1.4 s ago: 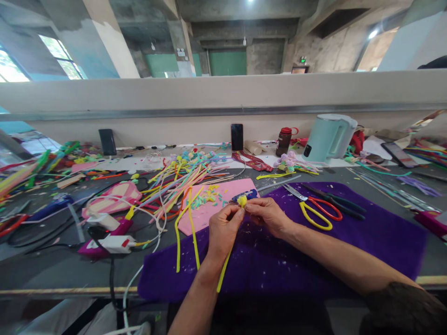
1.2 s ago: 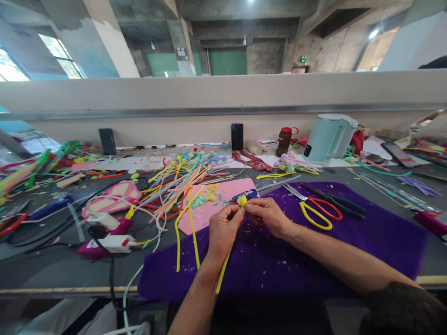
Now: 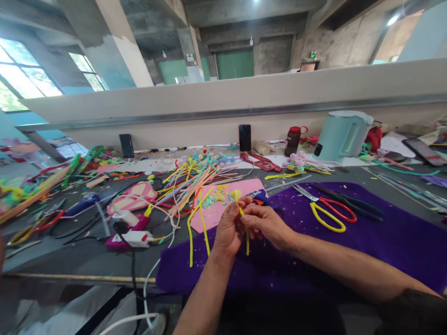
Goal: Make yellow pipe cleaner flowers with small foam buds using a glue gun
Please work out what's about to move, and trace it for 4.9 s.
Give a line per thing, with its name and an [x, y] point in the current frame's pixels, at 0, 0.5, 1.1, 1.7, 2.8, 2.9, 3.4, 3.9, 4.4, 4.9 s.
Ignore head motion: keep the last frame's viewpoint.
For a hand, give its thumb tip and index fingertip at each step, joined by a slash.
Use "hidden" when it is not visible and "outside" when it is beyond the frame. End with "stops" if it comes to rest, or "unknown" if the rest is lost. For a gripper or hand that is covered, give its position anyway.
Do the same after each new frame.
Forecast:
yellow pipe cleaner flower: [244, 219] [247, 212] [246, 214] [240, 229] [256, 253] stops
left hand: [237, 205]/[243, 206] [238, 205]/[243, 203] [241, 207]/[244, 205] [243, 211]/[248, 216] [277, 227]/[279, 232] stops
right hand: [243, 218]/[242, 224] [247, 217]/[251, 226] [246, 220]/[251, 229] [260, 204]/[258, 213] [282, 220]/[274, 216] [282, 220]/[274, 217] [281, 223]/[277, 223] [280, 223]/[279, 226] stops

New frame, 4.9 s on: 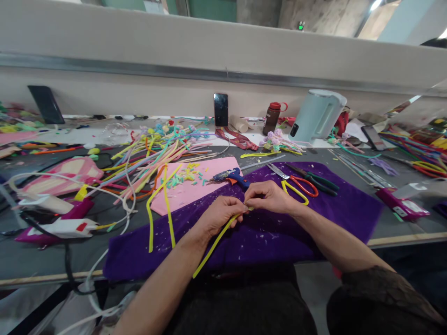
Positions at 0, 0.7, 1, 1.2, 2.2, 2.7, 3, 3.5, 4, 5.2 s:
yellow pipe cleaner flower: [220, 235] [219, 233] [219, 231] [218, 230] [220, 229] [221, 230] [222, 231] [223, 229] [227, 229] [234, 220]
left hand: [247, 209]/[247, 214] [245, 205]/[243, 210] [244, 202]/[243, 208] [243, 200]/[240, 206] [244, 200]/[240, 209] [245, 202]/[240, 210] [246, 201]/[242, 208] [245, 200]/[242, 207] [244, 202]/[241, 209] [233, 192]/[241, 190]
right hand: [250, 204]/[248, 207] [252, 191]/[244, 193] [252, 191]/[246, 191] [250, 195]/[244, 193] [245, 206]/[239, 197] [245, 203]/[240, 199] [243, 198]/[240, 197] [243, 194]/[242, 195] [244, 191]/[241, 193] [233, 204]/[231, 210]

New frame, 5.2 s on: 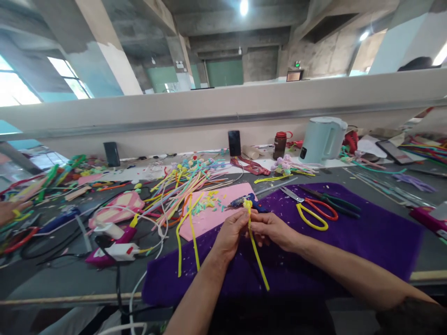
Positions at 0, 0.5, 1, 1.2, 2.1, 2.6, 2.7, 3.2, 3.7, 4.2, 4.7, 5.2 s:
yellow pipe cleaner flower: [254, 242] [246, 247] [241, 246] [243, 250] [260, 247] [252, 252] [252, 253] [246, 248] [238, 252] [232, 251] [228, 249] [218, 251]
blue glue gun: [244, 201] [244, 201] [244, 201] [244, 201] [244, 201] [244, 201] [244, 201] [244, 201] [255, 194] [259, 187] [277, 186] [274, 191]
left hand: [250, 215]/[257, 213] [250, 216]/[253, 217] [247, 216]/[250, 215] [248, 218]/[252, 219] [246, 219]/[249, 222] [241, 216]/[246, 218] [241, 216]/[247, 218] [237, 211]/[241, 214] [234, 211]/[238, 212] [231, 211]/[235, 211] [229, 211]/[233, 212] [224, 220]/[228, 229]
right hand: [252, 227]/[250, 233] [252, 223]/[254, 231] [256, 227]/[261, 232] [255, 234]/[258, 234] [256, 232]/[256, 232] [258, 225]/[253, 222] [258, 224]/[253, 219] [262, 211]/[261, 206] [263, 202]/[262, 201] [273, 197]/[268, 191] [276, 197]/[273, 200] [274, 205]/[272, 211]

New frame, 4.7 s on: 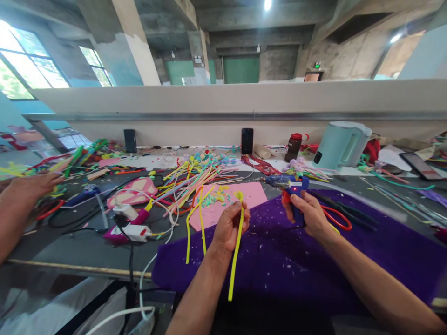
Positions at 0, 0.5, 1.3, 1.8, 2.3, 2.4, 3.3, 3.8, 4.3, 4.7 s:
yellow pipe cleaner flower: [238, 243] [230, 243] [231, 243] [230, 237] [255, 239] stops
blue glue gun: [292, 187] [289, 191] [284, 201] [285, 201] [283, 200] [282, 200] [282, 201] [280, 204] stops
left hand: [241, 206]/[246, 207] [238, 214]/[241, 223] [241, 210]/[244, 216] [239, 210]/[241, 217] [248, 207]/[250, 209] stops
right hand: [291, 198]/[287, 200] [288, 205]/[285, 211] [286, 215]/[277, 218] [288, 215]/[276, 217] [286, 214]/[279, 222] [285, 216]/[280, 224] [284, 216]/[289, 232] [281, 219]/[284, 229] [283, 217]/[286, 228] [280, 219]/[281, 226]

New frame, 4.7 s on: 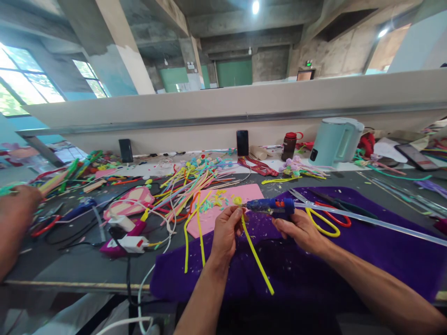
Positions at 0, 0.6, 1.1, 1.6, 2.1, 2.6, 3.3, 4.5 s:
yellow pipe cleaner flower: [251, 246] [251, 245] [250, 245] [251, 245] [255, 259] [255, 261] [244, 258] [242, 241]
left hand: [242, 210]/[245, 211] [241, 209]/[244, 210] [243, 210]/[244, 211] [242, 210]/[244, 211] [249, 218]/[254, 221] [250, 221]/[256, 223] [237, 214]/[243, 219] [228, 207]/[232, 209]
right hand: [277, 222]/[279, 228] [277, 222]/[279, 229] [277, 221]/[279, 228] [277, 220]/[278, 228] [275, 207]/[278, 211] [273, 204]/[276, 197] [220, 202]/[222, 202] [237, 194]/[239, 196]

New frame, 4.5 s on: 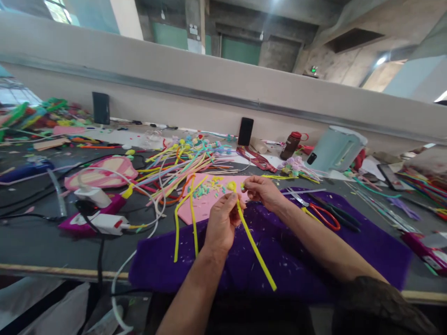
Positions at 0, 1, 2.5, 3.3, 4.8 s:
yellow pipe cleaner flower: [249, 235] [249, 222] [256, 230] [256, 231] [248, 246]
small yellow foam bud: [243, 187] [240, 183] [248, 194] [251, 194] [255, 204]
left hand: [237, 196]/[240, 199] [236, 193]/[237, 193] [243, 196]/[243, 203] [247, 198]/[247, 202] [253, 205]/[251, 209]
right hand: [244, 184]/[244, 186] [243, 183]/[241, 183] [250, 199]/[249, 196] [254, 196]/[253, 197] [262, 207]/[258, 208]

